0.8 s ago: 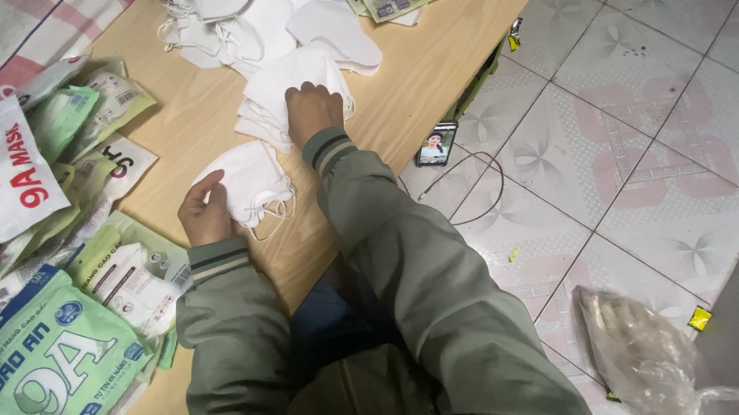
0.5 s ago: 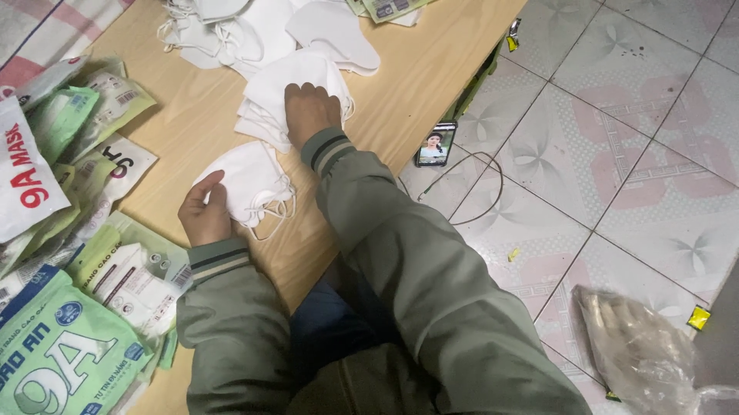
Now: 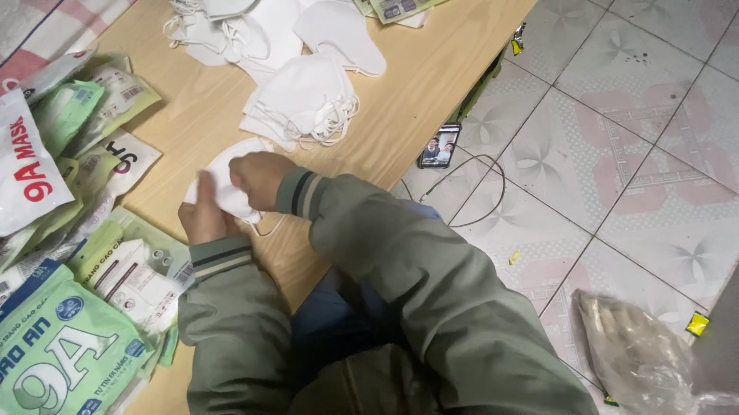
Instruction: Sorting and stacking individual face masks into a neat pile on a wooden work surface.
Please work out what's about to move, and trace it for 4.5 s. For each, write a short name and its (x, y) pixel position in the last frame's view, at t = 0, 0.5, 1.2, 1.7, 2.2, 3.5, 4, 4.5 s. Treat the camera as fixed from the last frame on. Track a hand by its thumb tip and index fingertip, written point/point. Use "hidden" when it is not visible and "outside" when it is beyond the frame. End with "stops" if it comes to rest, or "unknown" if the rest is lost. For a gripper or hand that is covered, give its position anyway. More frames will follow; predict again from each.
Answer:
white face mask: (303, 90) (299, 81) (233, 169) (242, 171) hidden hidden hidden hidden
white face mask: hidden hidden (303, 91) (305, 78) (233, 171) hidden hidden hidden
white face mask: hidden hidden hidden hidden (301, 84) (235, 161) hidden hidden
white face mask: hidden hidden hidden hidden hidden (285, 90) (290, 81) (239, 137)
left hand: (199, 177)/(213, 181) (210, 177)/(159, 166) (193, 175)/(214, 174) (219, 182)/(218, 175) (204, 178)/(188, 168) (211, 168)/(218, 170) (218, 174)/(190, 168) (202, 165)/(216, 159)
right hand: (248, 184)/(245, 184) (300, 123)/(296, 110) (238, 187)/(233, 178) (307, 121)/(301, 110) (307, 108)/(305, 99) (300, 113)/(298, 93) (316, 62)/(310, 47) (264, 105)/(263, 99)

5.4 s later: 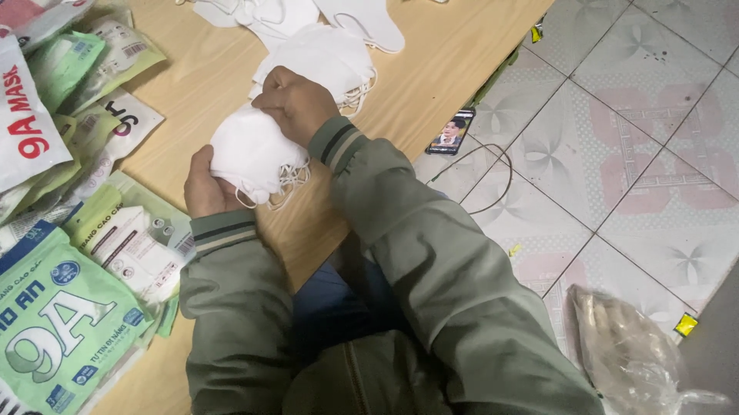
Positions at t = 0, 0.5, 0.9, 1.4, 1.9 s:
white face mask: (321, 58) (240, 96) (253, 144) (258, 144) hidden
white face mask: hidden (333, 50) (333, 50) (303, 69) (248, 132)
left hand: (211, 148)/(219, 146) (209, 146)/(222, 149) (231, 150)/(198, 127) (235, 148)/(230, 137) (175, 138)/(226, 131)
right hand: (262, 106)/(252, 108) (275, 62)/(275, 59) (291, 79)/(283, 79) (326, 77)/(332, 60) (259, 125)/(244, 96)

